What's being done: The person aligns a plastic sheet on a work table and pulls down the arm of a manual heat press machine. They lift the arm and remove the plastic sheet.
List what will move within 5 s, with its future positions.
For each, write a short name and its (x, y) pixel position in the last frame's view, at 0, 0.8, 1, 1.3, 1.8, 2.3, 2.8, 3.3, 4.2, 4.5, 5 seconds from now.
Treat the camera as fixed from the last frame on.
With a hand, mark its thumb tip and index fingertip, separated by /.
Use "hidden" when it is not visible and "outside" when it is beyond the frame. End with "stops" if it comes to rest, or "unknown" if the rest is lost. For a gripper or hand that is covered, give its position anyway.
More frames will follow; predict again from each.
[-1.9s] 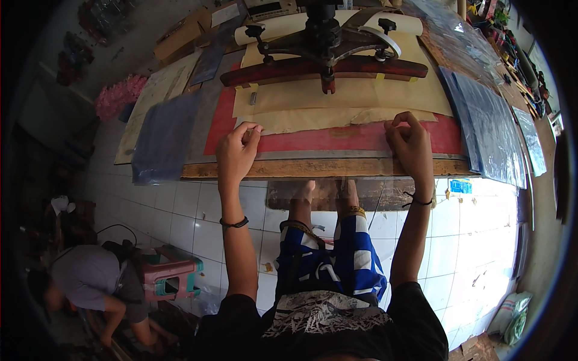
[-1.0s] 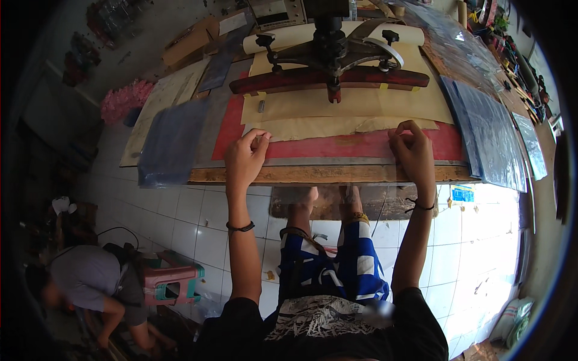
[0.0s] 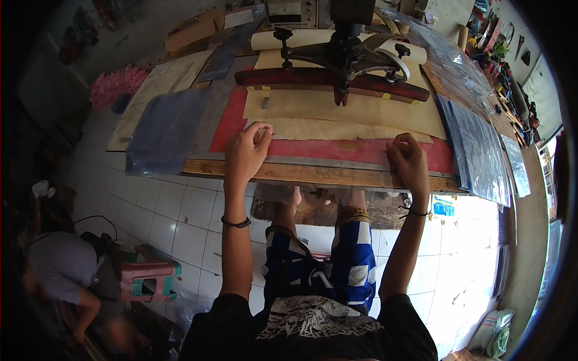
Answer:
clear plastic sheet: (329, 165) (329, 166) (329, 165) (328, 166) (338, 166) (334, 150) (335, 153) (334, 159) (336, 154) (336, 159) (340, 162)
left hand: (271, 130)/(267, 129) (271, 129)/(264, 131) (269, 128)/(263, 131) (267, 129)/(261, 130) (289, 130)/(277, 115) (302, 125)/(293, 104) (299, 124)/(298, 118) (307, 128)/(307, 106) (382, 132)/(383, 116) (381, 128)/(378, 127) (340, 133)/(337, 132)
right hand: (390, 144)/(395, 146) (389, 152)/(393, 150) (389, 152)/(393, 150) (392, 159)/(396, 156) (408, 153)/(408, 149) (375, 124)/(379, 109) (372, 124)/(376, 101) (385, 125)/(381, 122) (386, 129)/(387, 115) (387, 126)/(388, 123) (398, 117)/(400, 125)

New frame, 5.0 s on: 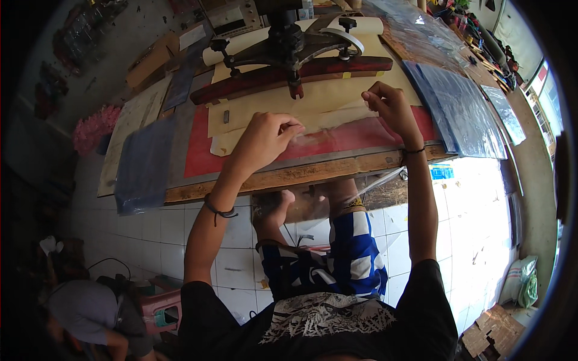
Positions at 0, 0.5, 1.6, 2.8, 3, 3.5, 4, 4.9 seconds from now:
clear plastic sheet: (312, 156) (306, 148) (306, 132) (301, 135) stops
left hand: (302, 128)/(300, 126) (249, 118)/(248, 119) (278, 116)/(260, 94) unknown
right hand: (363, 94)/(368, 102) (363, 98)/(363, 99) (341, 102)/(342, 83) (321, 98)/(325, 82) (325, 98)/(329, 83) (339, 98)/(341, 88) (342, 108)/(343, 92) (346, 106)/(344, 100)

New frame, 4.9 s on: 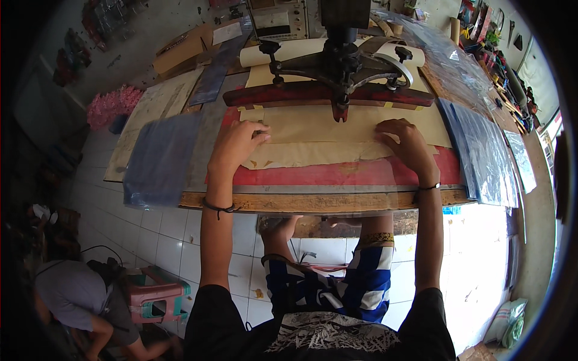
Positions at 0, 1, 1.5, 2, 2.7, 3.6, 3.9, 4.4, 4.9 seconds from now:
left hand: (268, 139)/(266, 129) (264, 163)/(265, 146) (259, 163)/(261, 153) (258, 162)/(261, 152) (256, 162)/(260, 152) (256, 162)/(260, 153) (257, 162)/(260, 152) (261, 162)/(262, 154) (264, 162)/(261, 148)
right hand: (381, 137)/(380, 131) (383, 169)/(382, 153) (386, 170)/(385, 155) unknown

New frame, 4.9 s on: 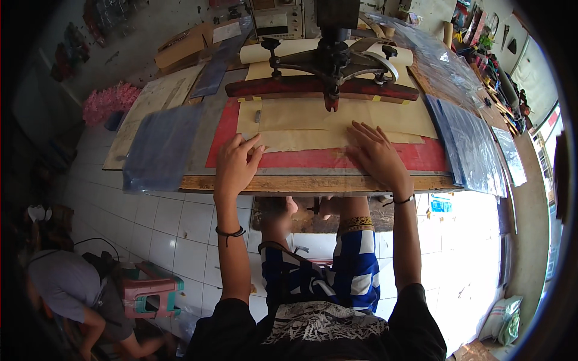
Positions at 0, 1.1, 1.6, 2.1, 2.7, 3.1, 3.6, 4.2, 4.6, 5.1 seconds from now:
clear plastic sheet: (316, 153) (326, 161) (326, 161) (326, 155) (350, 72) (340, 47) (342, 39) (335, 49) (337, 55) (336, 55)
left hand: (262, 149)/(259, 136) (286, 154)/(282, 149) (353, 135)/(358, 126) (326, 136)/(318, 121) (295, 33)/(285, 38) outside/(253, 14) outside/(241, 6) outside/(246, 15) outside/(251, 25) outside/(216, 34)
right hand: (351, 149)/(351, 130) (370, 129)/(375, 112) (375, 139)/(377, 128) (368, 134)/(370, 124) (409, 17)/(406, 4) (425, 15)/(423, 7) (432, 12)/(424, 14) (433, 16)/(426, 20) (429, 16)/(422, 19) (432, 26)/(427, 32)

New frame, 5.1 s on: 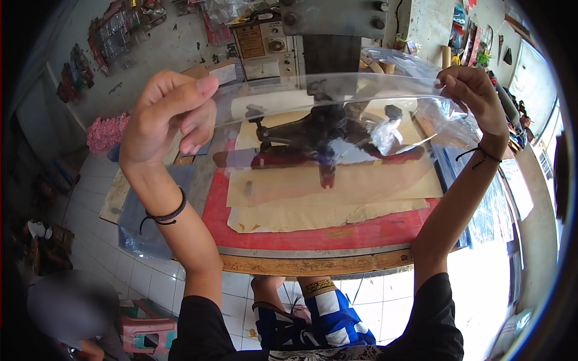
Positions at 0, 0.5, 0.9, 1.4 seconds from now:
clear plastic sheet: (327, 144) (333, 169) (334, 167) (328, 168)
left hand: (203, 74)/(174, 132) (203, 115)/(185, 143) (209, 116)/(188, 139) (210, 121)/(186, 137)
right hand: (445, 76)/(437, 83) (437, 107)/(432, 115) (435, 111)/(427, 114) (434, 111)/(425, 110)

